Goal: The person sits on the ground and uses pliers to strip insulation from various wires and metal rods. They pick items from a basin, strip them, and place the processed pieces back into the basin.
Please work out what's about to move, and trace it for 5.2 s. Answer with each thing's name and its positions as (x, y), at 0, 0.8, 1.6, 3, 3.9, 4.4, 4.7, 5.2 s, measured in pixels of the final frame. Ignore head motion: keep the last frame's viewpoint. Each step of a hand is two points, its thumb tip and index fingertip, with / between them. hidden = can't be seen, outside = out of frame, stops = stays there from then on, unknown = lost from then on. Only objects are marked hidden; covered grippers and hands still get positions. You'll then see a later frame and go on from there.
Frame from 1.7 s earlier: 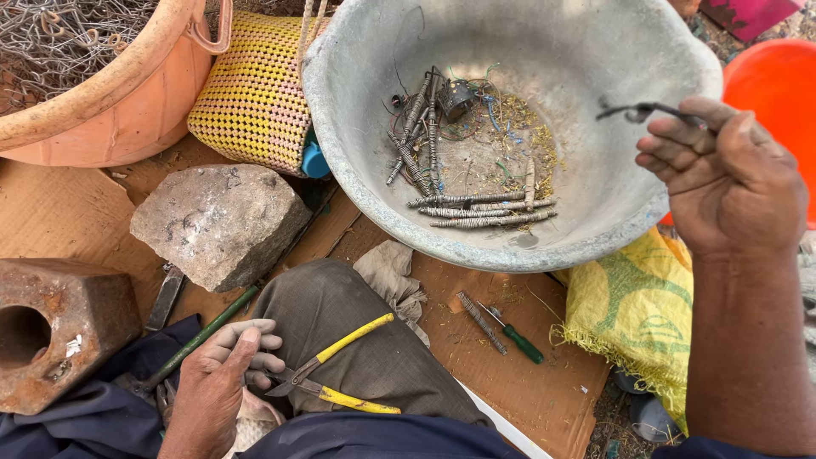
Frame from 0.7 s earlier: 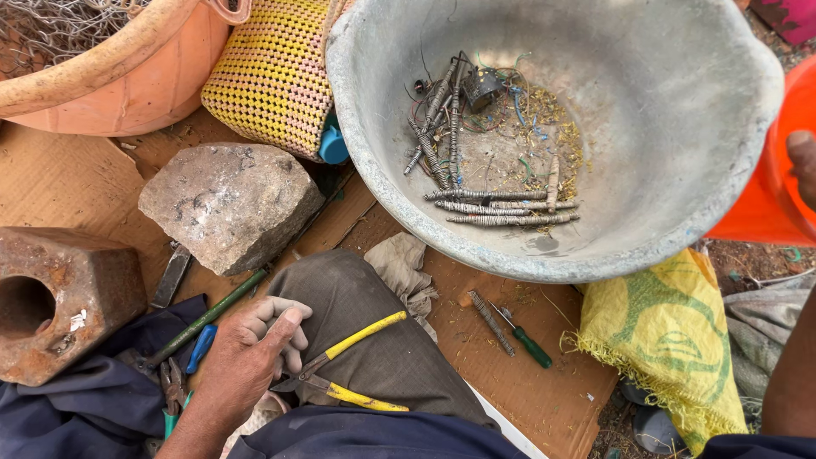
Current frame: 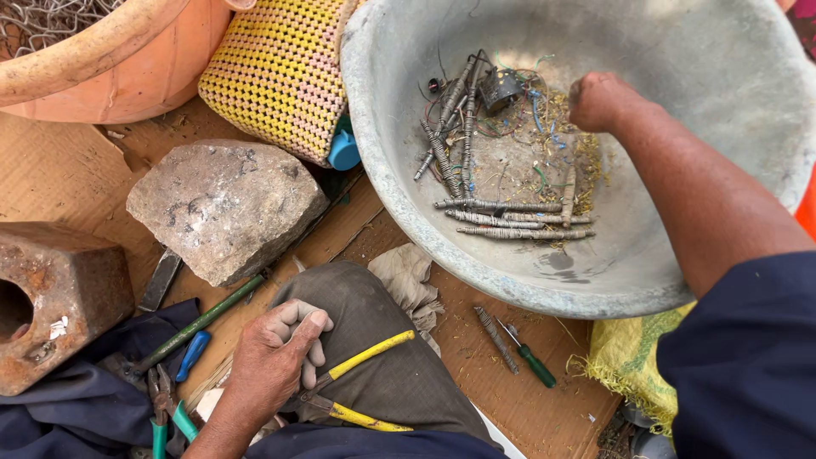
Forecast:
thin beige insulated wire: hidden (580, 1) outside (162, 441) outside outside outside outside
left hand: (321, 318)/(328, 331) (337, 315)/(341, 323) (203, 442)/(221, 418) outside outside outside outside outside
right hand: (566, 119)/(572, 108) outside outside (210, 399)/(76, 402) outside outside outside outside

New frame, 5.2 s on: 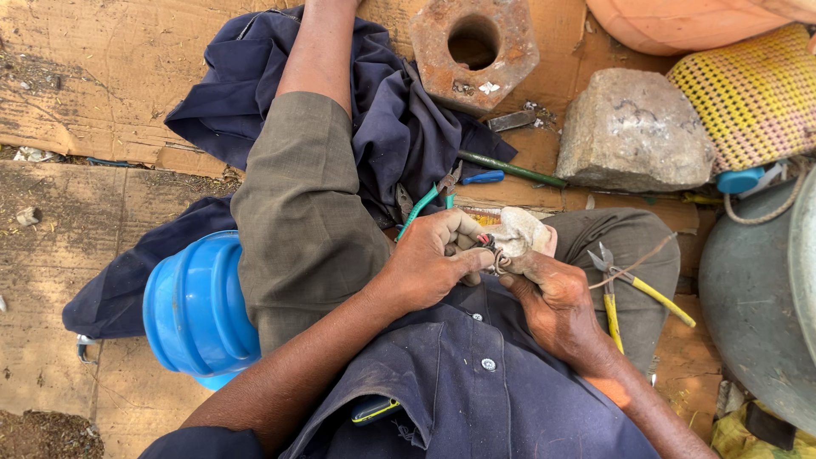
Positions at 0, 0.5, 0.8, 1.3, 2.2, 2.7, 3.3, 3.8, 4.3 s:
thin beige insulated wire: (597, 284) (591, 274) (587, 280) (530, 283) (527, 294) (516, 285) (498, 270) (498, 271) (566, 256)
left hand: (488, 261)/(484, 244) (492, 258)/(494, 248) (477, 240)/(476, 238) (455, 216)/(456, 222) (428, 191)/(438, 206) (438, 186)/(465, 189) (391, 171)/(419, 179) (427, 203)/(378, 142) (498, 263)/(489, 244)
right hand: (503, 280)/(499, 265) (501, 279)/(495, 259) (500, 282)/(497, 278) (493, 288)/(493, 301) (479, 290)/(486, 296) (487, 284)/(488, 298) (491, 280)/(494, 271) (492, 281)/(485, 274) (496, 288)/(492, 281)

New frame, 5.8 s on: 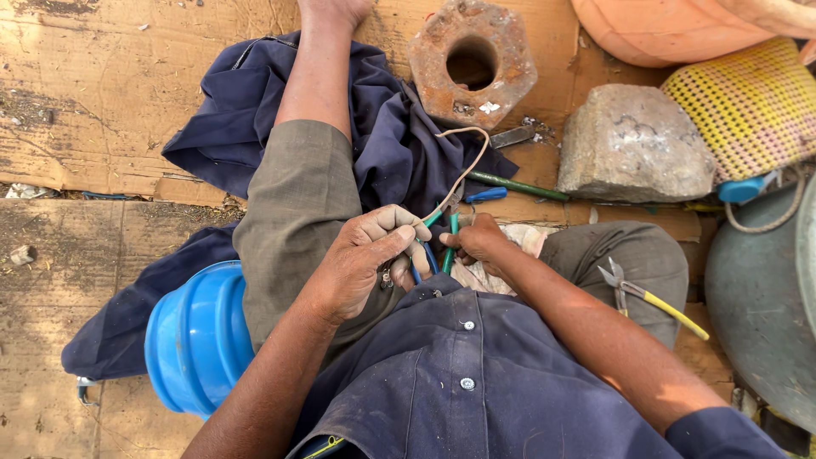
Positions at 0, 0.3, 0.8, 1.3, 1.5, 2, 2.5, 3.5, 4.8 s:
thin beige insulated wire: (449, 199) (445, 192) (458, 175) (487, 178) (492, 196) (489, 207) (483, 216) (474, 154) (457, 218)
green-handled pliers: (449, 219) (458, 223) (488, 222) (508, 238) (515, 237) (507, 236) (502, 244) (534, 241) (541, 286)
left hand: (408, 226)/(425, 237) (407, 218)/(423, 228) (422, 211)/(434, 216) (451, 207)/(456, 205) (457, 223)/(461, 212) (447, 225)/(458, 218) (458, 224)/(462, 235) (477, 153)/(486, 153) (405, 210)/(421, 198)
right hand: (444, 239)/(455, 246) (469, 234)/(469, 233) (495, 253)/(483, 247) (527, 284)/(496, 254) (532, 283)/(504, 255) (514, 274)/(503, 258) (494, 284)/(498, 273) (526, 282)/(542, 254) (549, 333)/(559, 310)

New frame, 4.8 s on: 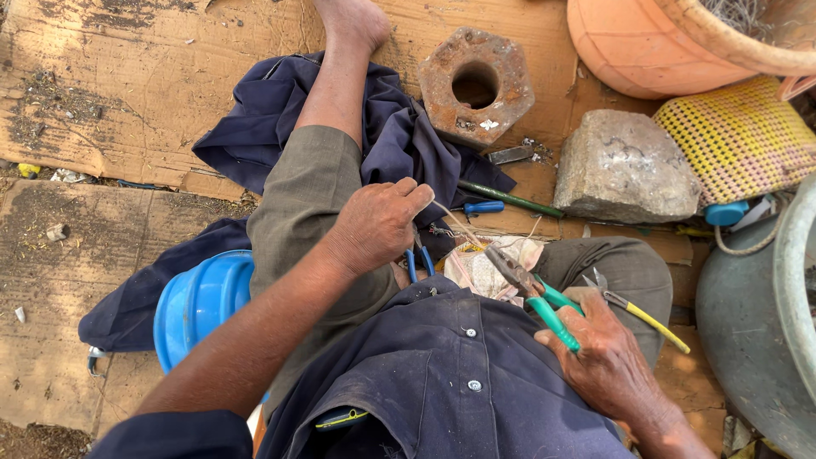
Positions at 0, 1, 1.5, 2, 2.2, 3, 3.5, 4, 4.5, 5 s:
thin beige insulated wire: (455, 221) (420, 154) (417, 144) (368, 126) (349, 119) (419, 162) (447, 198) (509, 247) (433, 211) (437, 219)
green-handled pliers: (533, 291) (491, 262) (463, 237) (484, 267) (476, 269) (503, 269) (497, 239) (459, 224) stops
left hand: (405, 211)/(421, 199) (406, 140)/(427, 141) (417, 113)/(418, 113) (353, 85)/(357, 89) (347, 110)/(355, 111) (411, 150)/(425, 151) (446, 194)/(460, 198) (497, 255)/(510, 254) (428, 226)/(432, 224) (428, 237)/(438, 239)
right hand: (540, 339)/(552, 317) (495, 307)/(502, 307) (461, 283)/(478, 293) (486, 316)/(503, 312) (480, 322)/(500, 315) (501, 319)/(521, 319) (486, 256)/(487, 264) (542, 259)/(540, 242) (520, 259)/(524, 239) (471, 261)/(470, 243)

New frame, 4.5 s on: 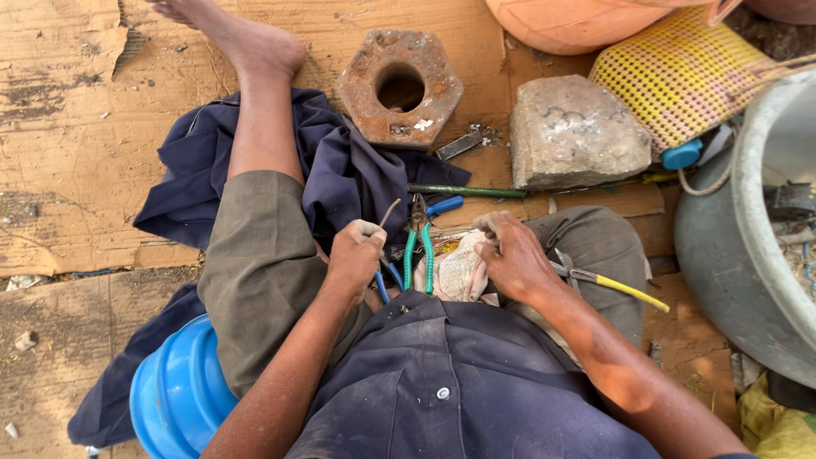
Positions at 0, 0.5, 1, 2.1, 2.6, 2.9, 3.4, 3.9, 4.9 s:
grey wire-wrapped metal rod: hidden hidden hidden (736, 198) (736, 198) (736, 198) (736, 198) (736, 198) (751, 207)
left hand: (383, 234)/(387, 231) (389, 243)/(400, 242) (378, 233)/(390, 236) (574, 261)/(587, 211) (603, 266)/(627, 224) (599, 267)/(623, 225) stops
right hand: (479, 246)/(480, 225) (438, 257)/(434, 238) (453, 224)/(451, 225) outside (741, 233)/(740, 225) (690, 231)/(699, 223) (722, 237)/(709, 216) (703, 237)/(710, 244) (703, 252)/(704, 243)

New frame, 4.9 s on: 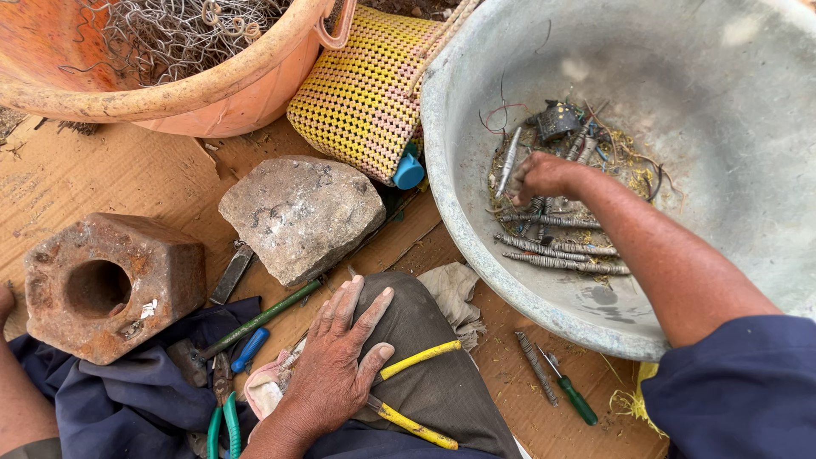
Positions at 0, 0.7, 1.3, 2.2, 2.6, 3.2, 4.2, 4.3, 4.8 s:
green-handled pliers: (223, 399) (223, 399) (223, 399) (223, 399) (223, 399) (223, 399) (207, 433) (200, 445) (190, 456)
grey wire-wrapped metal rod: (509, 161) (495, 119) (495, 169) (538, 133) (583, 176) outside outside outside outside
left hand: (391, 348)/(386, 293) (389, 346)/(385, 292) (391, 346)/(386, 291) (378, 346)/(384, 297) (320, 384)/(325, 350) outside/(177, 447) (241, 420)/(245, 417) (238, 418)/(250, 420) (241, 427)/(217, 431)
right hand: (519, 203)/(517, 192) (535, 131)/(525, 126) (489, 199)/(480, 178) (557, 161)/(540, 142) (593, 210)/(583, 165) (235, 416)/(209, 409) (272, 393)/(253, 378) (271, 396)/(252, 381) (256, 426)/(241, 409)

